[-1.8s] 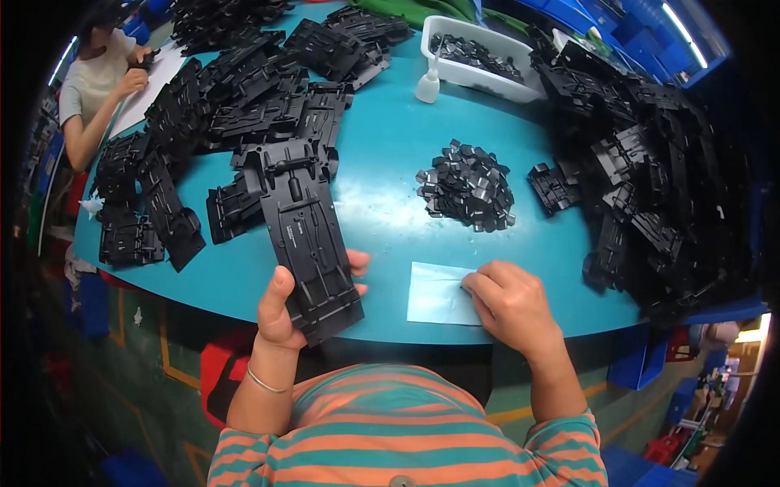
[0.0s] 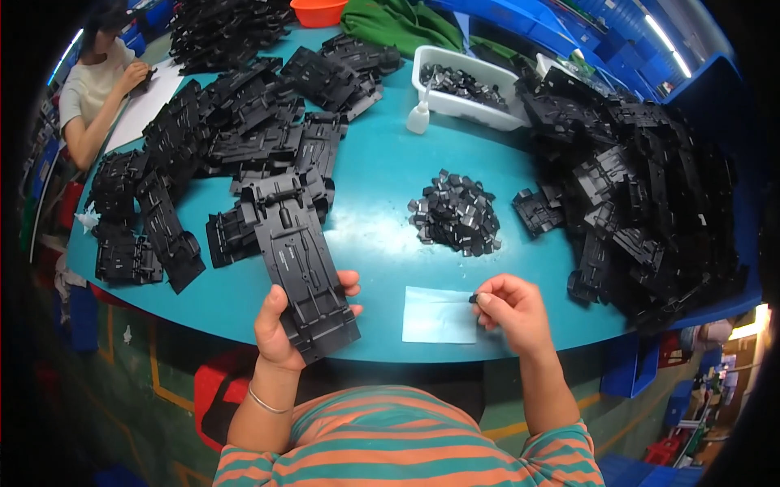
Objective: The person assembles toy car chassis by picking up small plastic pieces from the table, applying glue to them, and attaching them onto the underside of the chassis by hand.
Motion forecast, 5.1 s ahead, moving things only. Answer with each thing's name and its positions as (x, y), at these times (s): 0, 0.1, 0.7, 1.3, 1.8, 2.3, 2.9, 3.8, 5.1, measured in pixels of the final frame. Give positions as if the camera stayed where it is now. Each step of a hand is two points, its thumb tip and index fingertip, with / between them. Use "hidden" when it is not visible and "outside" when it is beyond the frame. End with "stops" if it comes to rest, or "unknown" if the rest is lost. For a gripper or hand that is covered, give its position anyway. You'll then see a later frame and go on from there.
black toy car chassis: (299, 263) (302, 265) (319, 274) (324, 277) (324, 275) (327, 278) (330, 279) (308, 270) hidden
small black plastic piece: (474, 298) (461, 302) (455, 335) (390, 344) (389, 344) (387, 343) (384, 341) hidden hidden
right hand: (480, 295)/(479, 296) (473, 304)/(473, 296) (470, 338)/(467, 334) (412, 352)/(402, 346) unknown

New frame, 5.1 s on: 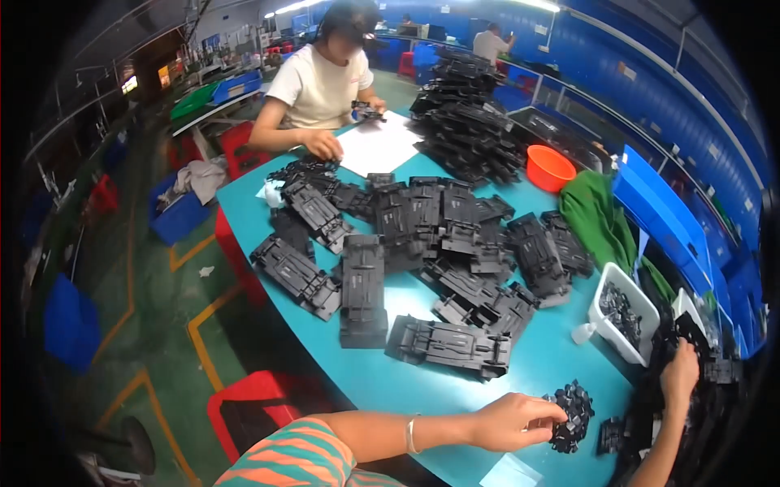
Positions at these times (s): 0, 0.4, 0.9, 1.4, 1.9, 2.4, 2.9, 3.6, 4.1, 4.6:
black toy car chassis: (685, 347) (689, 349) (533, 367) (520, 367) (530, 387) (525, 380) (528, 381) (519, 369) (521, 376) (521, 377)
small black plastic piece: hidden hidden hidden hidden (575, 422) (576, 433) (554, 449) (533, 468) (521, 473) (521, 479)
left hand: (547, 436)/(566, 417) (553, 435)/(565, 425) (510, 358)/(561, 355) (498, 330)/(548, 338) (519, 347)/(568, 363) (515, 334)/(558, 357) (514, 343)/(559, 352) (503, 327)/(546, 342) (509, 330)/(549, 347) (508, 330)/(552, 348)
right hand: (678, 364)/(685, 340) (724, 363)/(729, 336) (512, 445)/(514, 424) (568, 433)/(577, 422) (577, 429)/(581, 423) (578, 434)/(577, 436) (559, 448)/(556, 446) (536, 472)/(538, 464) (524, 484)/(526, 476) (526, 482)/(530, 479)

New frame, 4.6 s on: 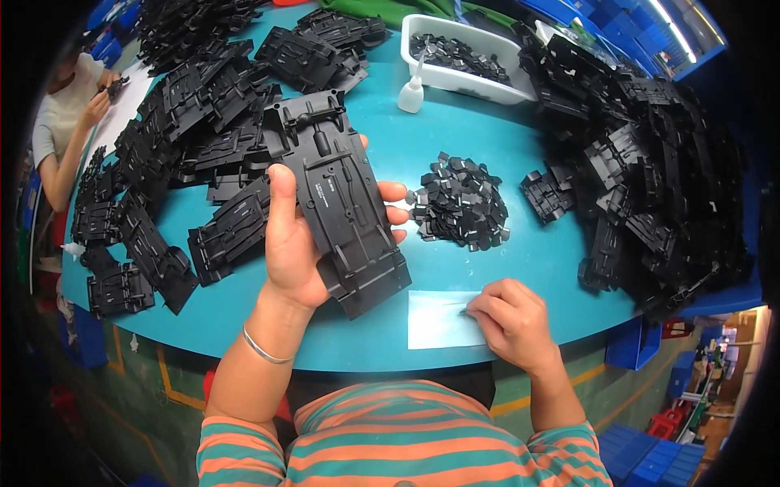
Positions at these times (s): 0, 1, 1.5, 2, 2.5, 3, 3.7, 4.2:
black toy car chassis: (340, 202) (336, 202) (339, 201) (345, 206) (363, 208) (366, 208) (343, 204) (347, 201)
small black plastic piece: (467, 310) (503, 281) (509, 281) (481, 299) (381, 316) (378, 315) hidden hidden
left hand: (266, 164)/(362, 140) (265, 168)/(359, 146) (268, 167)/(363, 145) (275, 167)/(371, 146) (301, 174)/(390, 156) (305, 179)/(392, 159) (279, 184)/(367, 155) (286, 181)/(372, 154)
right hand: (477, 311)/(476, 306) (509, 278)/(505, 280) (514, 278)/(511, 282) (489, 301)/(489, 301) (401, 318)/(388, 314) (402, 319)/(384, 313) (439, 278)/(435, 263) (508, 184)/(499, 176)

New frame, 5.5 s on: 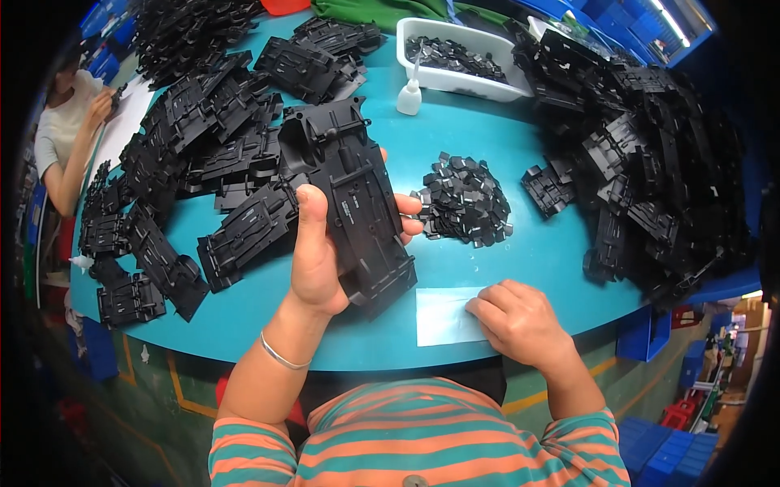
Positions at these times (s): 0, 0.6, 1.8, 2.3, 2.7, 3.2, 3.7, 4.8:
black toy car chassis: (353, 205) (355, 206) (360, 208) (357, 210) (360, 211) (361, 212) (365, 213) (186, 169)
small black plastic piece: (468, 307) (472, 309) (490, 290) (432, 287) (427, 286) (424, 286) (424, 286) hidden
left hand: (288, 183)/(375, 154) (289, 181)/(377, 155) (290, 181)/(383, 157) (283, 183)/(386, 157) (285, 190)/(392, 162) (286, 202)/(396, 165) (288, 214)/(402, 168) (156, 139)/(171, 150)
right hand: (486, 315)/(478, 307) (487, 307)/(481, 305) (498, 289)/(497, 289) (451, 294)/(448, 288) (445, 292)/(439, 287) (444, 294)/(436, 287) (443, 295)/(435, 286) (512, 276)/(516, 267)

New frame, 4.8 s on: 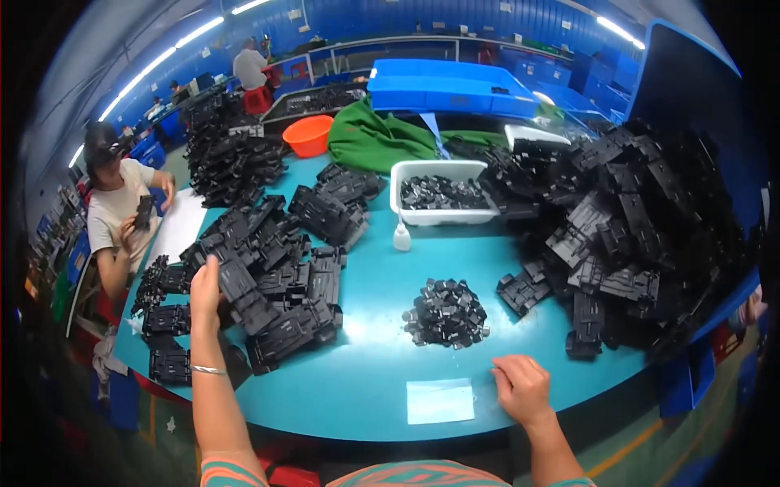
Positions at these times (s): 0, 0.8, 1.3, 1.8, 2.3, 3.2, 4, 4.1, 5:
black toy car chassis: hidden (542, 174) (556, 169) (326, 326) (337, 323) hidden (338, 325) stops
small black plastic piece: hidden hidden hidden hidden (464, 317) (458, 393) (458, 399) (459, 398) (483, 380)
left hand: (213, 258)/(225, 267) (309, 363)/(304, 344) (342, 373)/(338, 349) (306, 335)/(353, 287) (307, 310)/(361, 288) unknown
right hand: (497, 370)/(498, 363) (579, 190)/(572, 185) (610, 193)/(605, 188) (410, 393)/(404, 364) (470, 318)/(471, 314) (469, 394)/(465, 390) (471, 398)/(463, 396) (472, 395)/(465, 394) (484, 377)/(484, 377)

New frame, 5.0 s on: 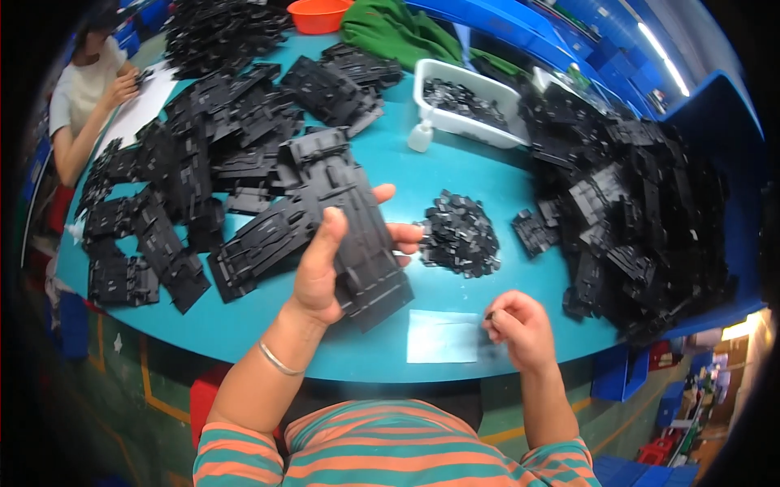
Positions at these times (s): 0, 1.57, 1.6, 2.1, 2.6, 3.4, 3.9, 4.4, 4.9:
black toy car chassis: (349, 226) (369, 227) (369, 228) (358, 219) (332, 215) (371, 217) (372, 216) (373, 219) (357, 222)
small black plastic piece: (490, 317) (382, 327) (382, 327) (377, 318) hidden hidden hidden hidden hidden
small black plastic piece: hidden hidden hidden hidden hidden (472, 209) (481, 220) (499, 234) (472, 322)
left hand: (327, 202)/(390, 192) (368, 223)/(408, 201) (368, 223)/(408, 201) (371, 226)/(397, 200) (320, 205)/(369, 189) (368, 202)/(404, 189) (370, 200)/(406, 189) (370, 203)/(407, 195) (337, 202)/(390, 193)
right hand: (491, 313)/(491, 313) (400, 334)/(388, 322) (400, 334)/(389, 322) (403, 327)/(392, 313) (461, 204)/(466, 202) (486, 215)/(483, 212) (491, 219)/(493, 216) (513, 240)/(502, 234) (482, 323)/(478, 316)

